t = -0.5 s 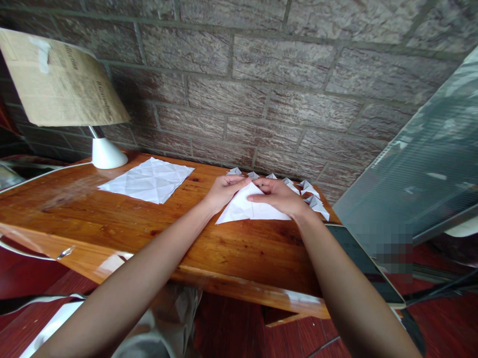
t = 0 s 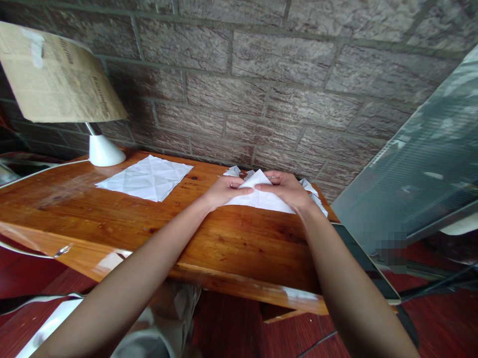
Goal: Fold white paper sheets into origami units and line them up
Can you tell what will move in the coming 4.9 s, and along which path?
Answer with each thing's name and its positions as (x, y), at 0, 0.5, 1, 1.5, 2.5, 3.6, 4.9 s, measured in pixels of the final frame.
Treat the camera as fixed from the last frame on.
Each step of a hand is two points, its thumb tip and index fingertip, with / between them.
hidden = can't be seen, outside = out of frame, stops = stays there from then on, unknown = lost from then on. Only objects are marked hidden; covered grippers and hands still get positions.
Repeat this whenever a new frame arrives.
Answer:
white folded paper triangle: (258, 196) (259, 198) (260, 196) (264, 194) (248, 201) stops
right hand: (256, 188)/(256, 179) (256, 194)/(253, 185) (258, 192)/(256, 184) (263, 189)/(259, 182) (245, 199)/(246, 192) (247, 185)/(246, 191) (247, 187)/(246, 195)

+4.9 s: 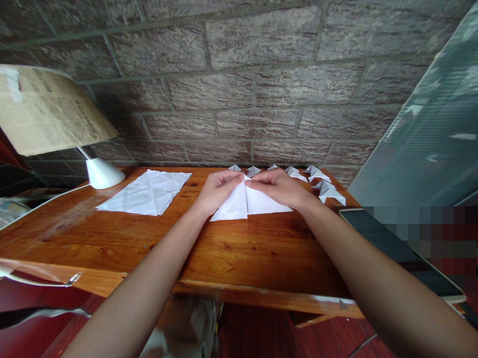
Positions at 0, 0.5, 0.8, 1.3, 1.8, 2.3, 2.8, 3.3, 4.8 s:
white folded paper triangle: (246, 201) (247, 201) (247, 202) (247, 201) (247, 202) (248, 202) (253, 195) (251, 190) (259, 195)
left hand: (247, 177)/(246, 179) (246, 177)/(248, 177) (248, 178)/(248, 178) (248, 179)/(247, 176) (248, 178)/(247, 176) (249, 177)/(247, 176) (254, 187)/(255, 186) (254, 190)/(252, 192) (260, 199)/(253, 196)
right hand: (245, 184)/(247, 193) (245, 182)/(246, 192) (246, 182)/(244, 193) (247, 183)/(243, 190) (245, 183)/(242, 189) (245, 184)/(243, 191) (250, 178)/(251, 185) (256, 197)/(251, 190) (257, 170)/(254, 180)

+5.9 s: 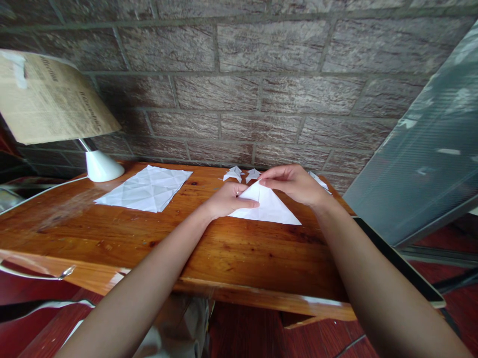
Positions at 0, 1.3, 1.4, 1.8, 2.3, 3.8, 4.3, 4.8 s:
white folded paper triangle: (263, 205) (260, 203) (260, 203) (261, 204) (262, 205) (241, 174) stops
left hand: (260, 207)/(253, 204) (262, 198)/(253, 203) (262, 197)/(253, 203) (263, 198)/(250, 203) (263, 199)/(252, 204) (246, 178)/(241, 170) (233, 161)/(238, 169) (231, 161)/(239, 168)
right hand: (262, 184)/(258, 182) (257, 179)/(253, 181) (257, 178)/(253, 181) (257, 179)/(254, 181) (254, 177)/(257, 188) (245, 182)/(245, 182) stops

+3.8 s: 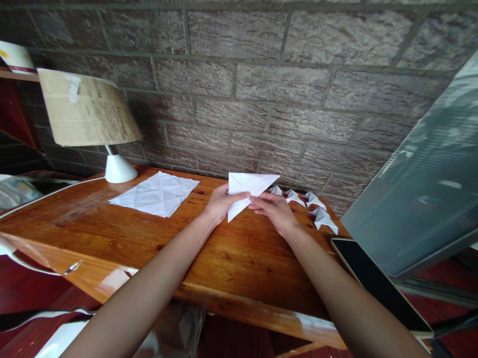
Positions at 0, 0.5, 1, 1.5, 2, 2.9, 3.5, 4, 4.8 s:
white folded paper triangle: (246, 190) (244, 191) (245, 192) (249, 189) (263, 179) (246, 210) (248, 214) (245, 216) (251, 211)
left hand: (251, 194)/(247, 186) (240, 178)/(244, 185) (239, 178)/(245, 184) (244, 182)/(248, 189) (255, 195)/(256, 201) (248, 191)/(247, 187) (250, 196)/(239, 204) (249, 191)/(234, 202) (248, 191)/(240, 203)
right hand: (249, 198)/(249, 198) (249, 197)/(251, 202) (248, 197)/(250, 200) (252, 194)/(256, 199) (266, 184)/(269, 192) (250, 205)/(247, 205) (247, 211)/(245, 211) (244, 214)/(243, 213) (252, 207)/(247, 203)

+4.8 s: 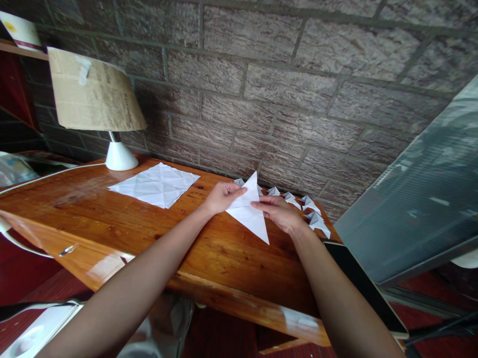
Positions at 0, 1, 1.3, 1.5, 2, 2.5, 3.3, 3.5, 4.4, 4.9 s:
white folded paper triangle: (250, 209) (252, 193) (250, 193) (249, 194) (243, 184) (245, 185) (247, 186) stops
left hand: (249, 190)/(240, 201) (248, 189)/(247, 192) (248, 193)/(246, 195) (249, 196)/(246, 198) (245, 191)/(243, 188) (248, 197)/(246, 189) (250, 193)/(249, 187) (251, 193)/(250, 189) (247, 184)/(246, 187) (250, 190)/(247, 184)
right hand: (251, 205)/(247, 201) (254, 200)/(251, 195) (254, 200)/(251, 196) (253, 202)/(250, 198) (261, 188)/(267, 184) (254, 191)/(257, 193) (255, 190)/(256, 192) stops

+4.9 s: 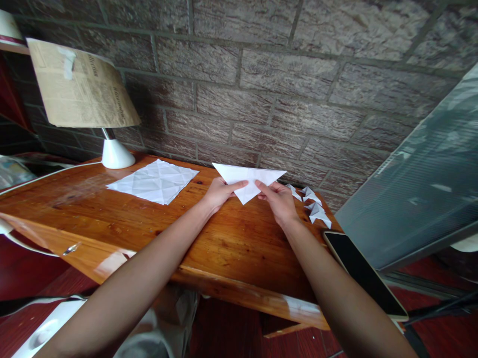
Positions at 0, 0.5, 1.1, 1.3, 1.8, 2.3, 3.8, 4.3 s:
white folded paper triangle: (247, 181) (246, 181) (246, 179) (248, 177) (248, 183) (247, 184) (239, 180) (237, 179)
left hand: (249, 183)/(246, 177) (249, 182)/(246, 174) (249, 178)/(246, 174) (253, 184)/(253, 182) (248, 179)/(247, 177) (247, 178)/(245, 175) (243, 175)/(239, 171) (242, 174)/(236, 170)
right hand: (257, 180)/(258, 185) (265, 175)/(264, 185) (259, 179)/(259, 188) (261, 178)/(261, 187) (255, 182)/(254, 187) (256, 181)/(253, 188) (240, 196)/(238, 194) (237, 197)/(235, 197)

